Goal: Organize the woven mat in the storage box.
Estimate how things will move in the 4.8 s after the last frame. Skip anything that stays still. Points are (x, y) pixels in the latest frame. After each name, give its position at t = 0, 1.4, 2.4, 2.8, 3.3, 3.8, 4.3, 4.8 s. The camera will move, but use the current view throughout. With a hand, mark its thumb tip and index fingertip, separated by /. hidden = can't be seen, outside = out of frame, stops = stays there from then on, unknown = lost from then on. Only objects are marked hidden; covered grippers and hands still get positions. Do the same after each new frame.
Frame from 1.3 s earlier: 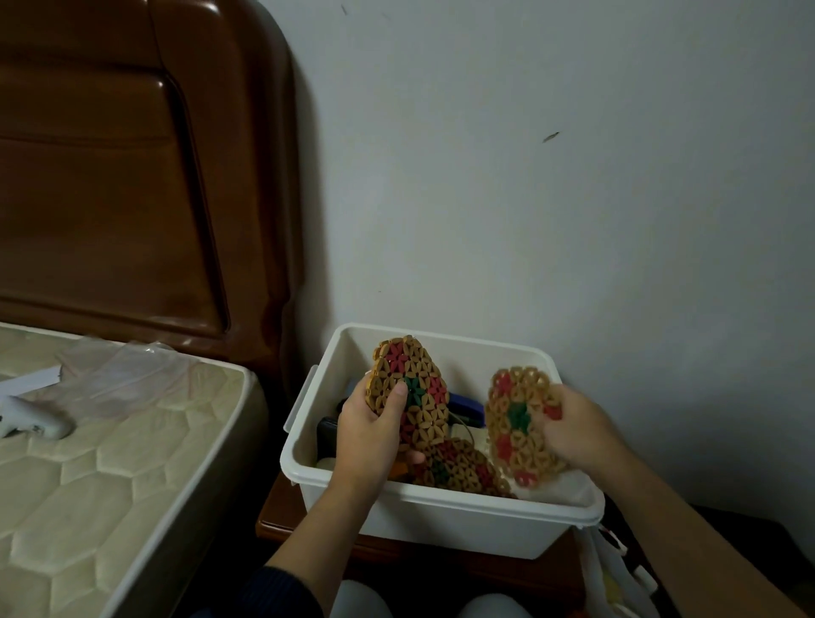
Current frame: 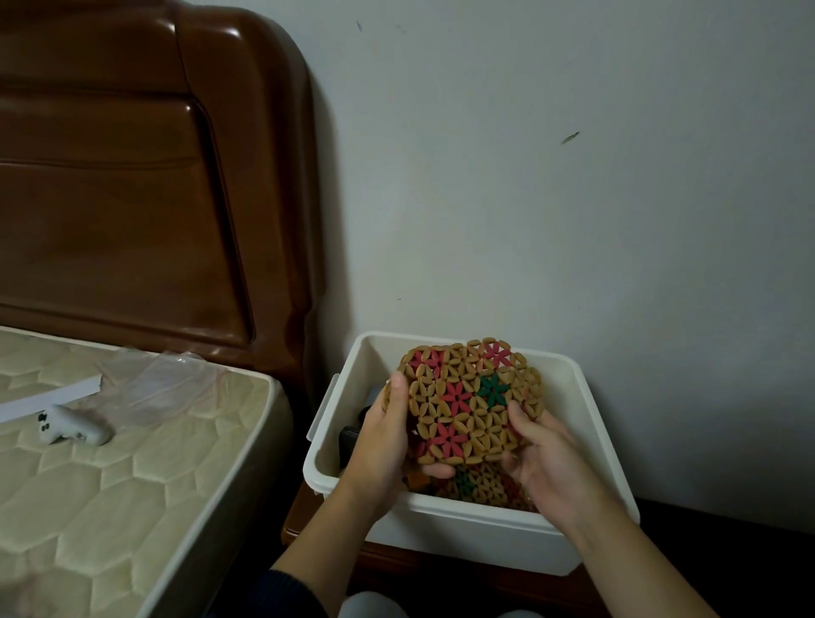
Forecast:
stack of woven mats: (429, 395) (427, 380) (431, 381) (433, 398) (452, 406) stops
round woven mat: (486, 398) (478, 398) (491, 391) (493, 392) (461, 405) (456, 411) (465, 417) (461, 410)
left hand: (403, 370)/(436, 372) (408, 383)/(434, 366) (417, 374)/(433, 363) (434, 387)/(436, 374) (402, 373)/(421, 369) (441, 392)/(429, 376) (453, 401)/(432, 376) (449, 400)/(425, 373)
right hand: (504, 408)/(495, 394) (498, 410)/(493, 390) (504, 408)/(498, 402) (505, 406)/(501, 399) (494, 405)/(475, 397) (463, 422)/(476, 380) (478, 418)/(480, 401) (477, 412)/(480, 413)

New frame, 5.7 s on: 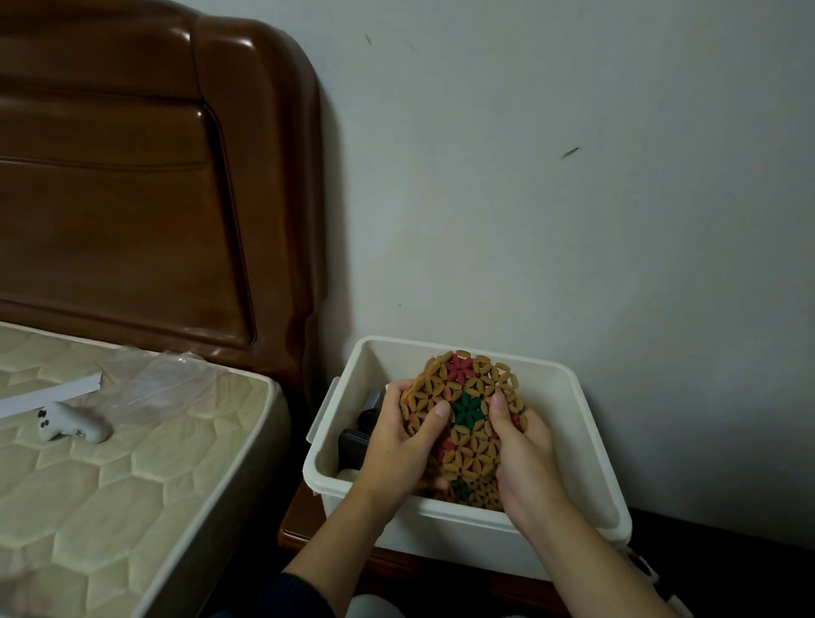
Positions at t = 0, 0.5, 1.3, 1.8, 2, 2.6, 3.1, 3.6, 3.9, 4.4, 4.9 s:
stack of woven mats: (461, 413) (478, 381) (417, 386) (413, 383) (407, 389) (454, 415) (459, 413) (433, 399) (431, 397) (435, 402) (461, 415)
round woven mat: (466, 410) (482, 378) (421, 383) (418, 380) (412, 387) hidden hidden hidden hidden hidden hidden
round woven mat: (466, 492) (466, 492) (453, 472) (470, 461) (518, 414) (469, 412) (464, 407) (439, 392) (438, 390) (441, 396) hidden
round woven mat: hidden hidden hidden hidden (478, 491) (478, 491) (478, 491) (465, 478) (464, 472) (533, 403) (474, 410)
left hand: (449, 402)/(433, 388) (465, 370)/(445, 354) (411, 375)/(393, 365) (407, 372)/(388, 362) (400, 378)/(377, 368) (456, 417)/(433, 381) (462, 413)/(436, 384) (434, 400)/(403, 379) (432, 399)/(400, 377) (435, 402)/(404, 380) (456, 428)/(441, 384)
right hand: (492, 394)/(483, 392) (501, 347)/(504, 341) (436, 518)/(466, 461) (476, 464)/(485, 479) (541, 400)/(534, 413) (505, 394)/(484, 390) (503, 404)/(508, 380) (462, 524)/(473, 496) (461, 507)/(472, 507) (548, 384)/(548, 387) (501, 384)/(482, 382)

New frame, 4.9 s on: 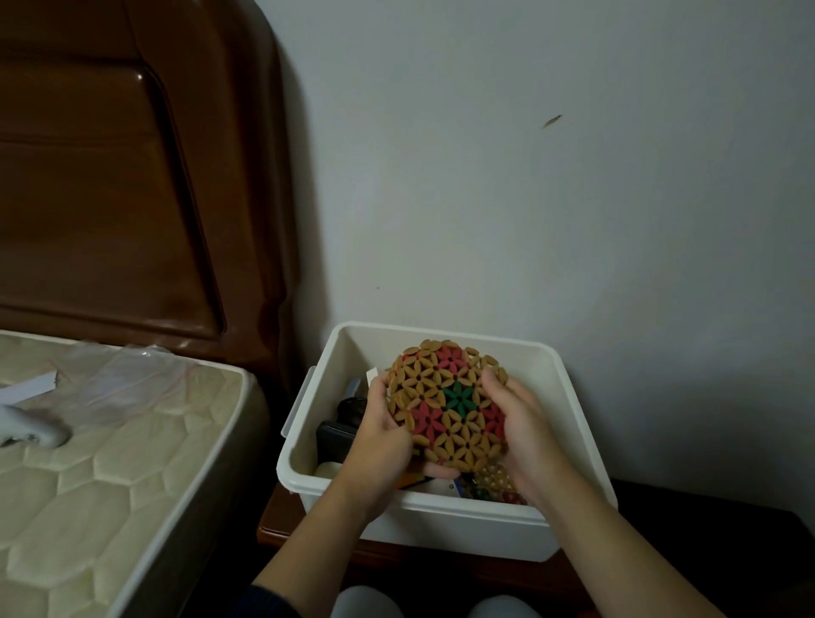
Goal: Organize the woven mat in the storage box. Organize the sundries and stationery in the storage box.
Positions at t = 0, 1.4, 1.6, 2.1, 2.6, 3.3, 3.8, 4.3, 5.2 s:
stack of woven mats: (443, 403) (425, 398) (423, 398) (423, 397) (453, 413) (456, 421) (465, 423) (489, 391) (524, 466)
round woven mat: (456, 400) (433, 393) (432, 394) (431, 395) hidden hidden hidden hidden hidden
round woven mat: (497, 486) (494, 479) (491, 476) (522, 374) (468, 416) (466, 419) (470, 422) (496, 390) (519, 472)
small orange box: (410, 478) (410, 478) (410, 478) (410, 478) (410, 478) (410, 478) (410, 478) (410, 478) (411, 446)
left hand: (438, 416)/(422, 371) (425, 397)/(393, 370) (424, 396)/(391, 370) (424, 395)/(391, 371) (444, 411)/(425, 369) (458, 405)/(435, 376) (408, 367)/(445, 371) (485, 383)/(459, 349) (447, 464)/(451, 450)
right hand: (484, 369)/(464, 367) (488, 477)/(503, 476) (499, 471)/(504, 463) (554, 343)/(529, 353) (495, 378)/(476, 379) (486, 377)/(480, 368) (499, 371)/(489, 368) (536, 327)/(512, 336) (490, 439)/(516, 422)

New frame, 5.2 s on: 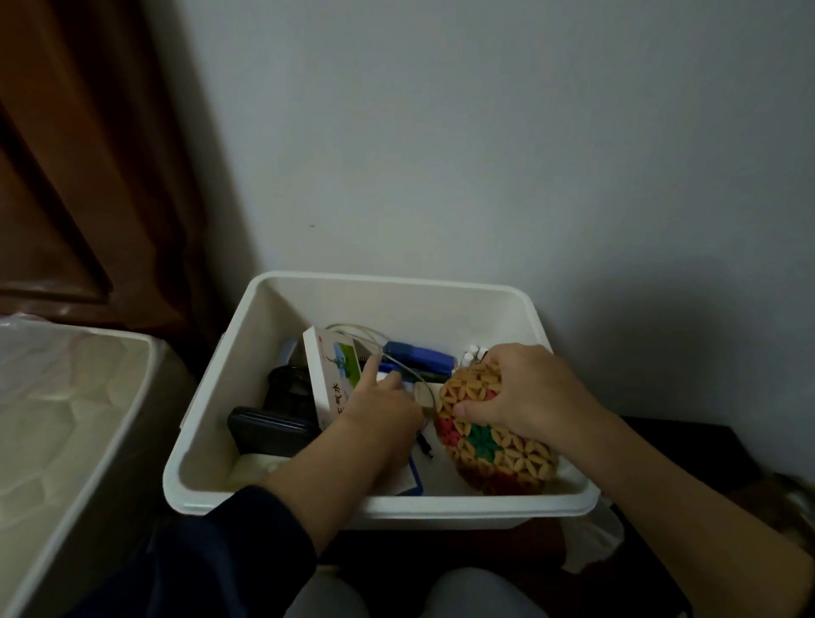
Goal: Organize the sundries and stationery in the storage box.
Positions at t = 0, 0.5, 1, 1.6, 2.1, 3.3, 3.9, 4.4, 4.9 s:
stack of woven mats: (492, 436) (501, 432) (486, 440) (467, 451) (469, 448) (482, 446) (459, 450) (464, 452) (449, 456)
round woven mat: (485, 440) (495, 435) (479, 443) (465, 450) (465, 448) (477, 450) (458, 452) (464, 453) (447, 456)
small orange box: (357, 424) (360, 404) hidden hidden hidden (335, 377) (322, 385) (333, 387) (333, 389)
blue and white box: (404, 479) (403, 476) (403, 472) (400, 471) (397, 471) (396, 459) hidden hidden hidden
left hand: (402, 435)/(408, 416) (424, 474)/(446, 444) (388, 469)/(414, 438) (395, 481)/(401, 437) (380, 474)/(409, 434) (390, 461)/(394, 447) (398, 467)/(375, 449) (404, 472)/(382, 454) (409, 466)/(381, 456)
right hand: (452, 407)/(482, 383) (459, 398)/(495, 370) (444, 407)/(478, 386) (446, 418)/(468, 402) (485, 443)/(459, 396) (504, 446)/(472, 393) (480, 443)/(472, 402) (488, 445)/(480, 397) (453, 476)/(421, 407)

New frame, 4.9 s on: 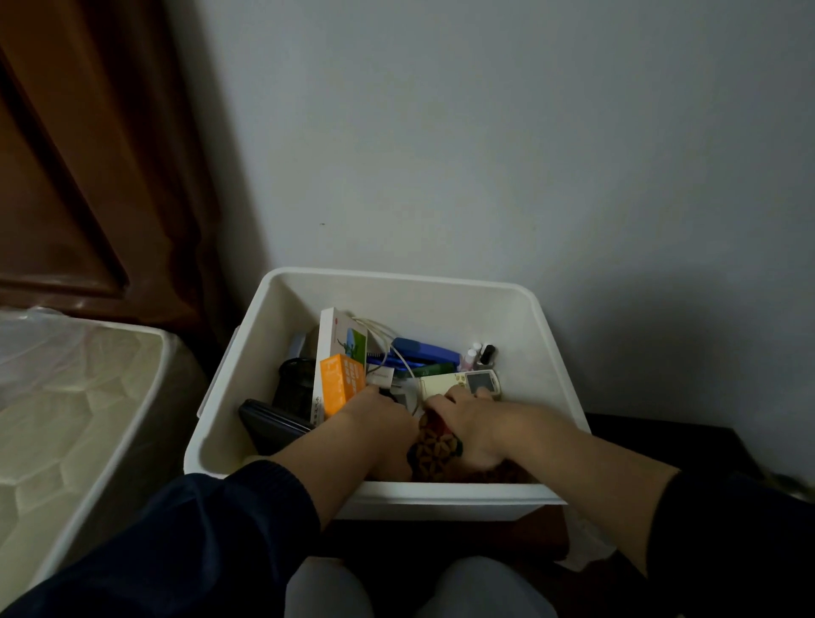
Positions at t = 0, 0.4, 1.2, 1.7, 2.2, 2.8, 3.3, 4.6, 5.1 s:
white remote control: (460, 384) (460, 384) (460, 384) (445, 384) (449, 385) (450, 376) (450, 376) (450, 376) (488, 375)
small green tube: (436, 370) (436, 370) (436, 370) (436, 370) (436, 370) (422, 370) (420, 377) (501, 328) (520, 325)
small orange box: (343, 382) (342, 382) (345, 383) (343, 381) (344, 381) (342, 379) (342, 377) (382, 386) (382, 386)
left hand: (417, 458)/(390, 448) (415, 459)/(393, 447) (412, 459)/(392, 449) (416, 460)/(392, 439) (416, 460)/(396, 438) (417, 459)/(400, 433) (426, 448)/(394, 426) (436, 397)/(437, 381) (423, 387)/(430, 366)
right hand: (459, 469)/(427, 402) (470, 471)/(465, 409) (442, 462)/(466, 405) (480, 389)/(459, 374) (484, 388)/(464, 373) (439, 372)/(435, 361) (415, 383)/(424, 365) (504, 326)/(512, 317) (507, 323)/(521, 326)

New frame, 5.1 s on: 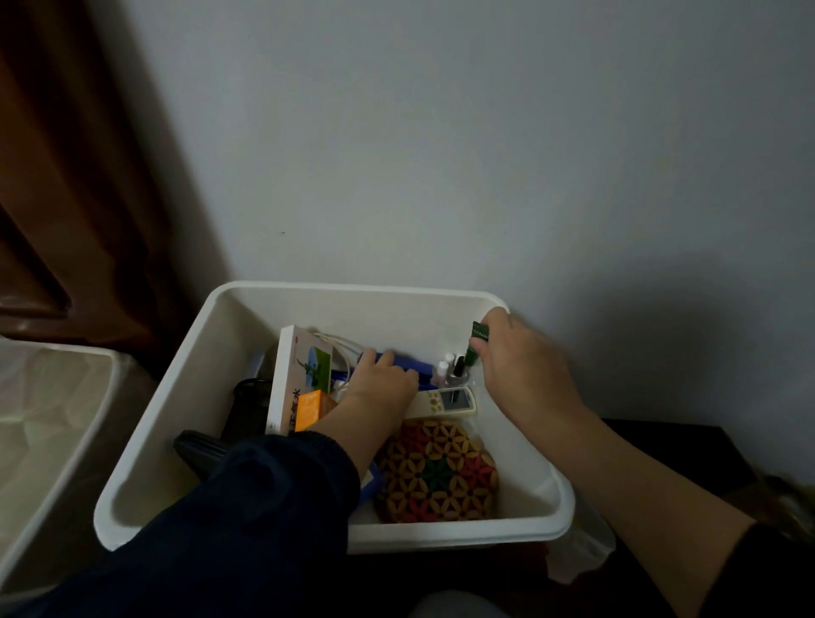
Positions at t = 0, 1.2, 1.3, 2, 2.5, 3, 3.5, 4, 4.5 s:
white remote control: (438, 403) (393, 435) (399, 432) (427, 428) (448, 429) (459, 433) (407, 401) (411, 384) (445, 409)
left hand: (391, 404)/(400, 380) (419, 405)/(393, 386) (418, 406)/(397, 390) (419, 444)/(420, 408) (442, 451)/(447, 412) (451, 460)/(461, 420) (436, 353)/(407, 349) (397, 340)/(384, 345) (411, 384)/(418, 378)

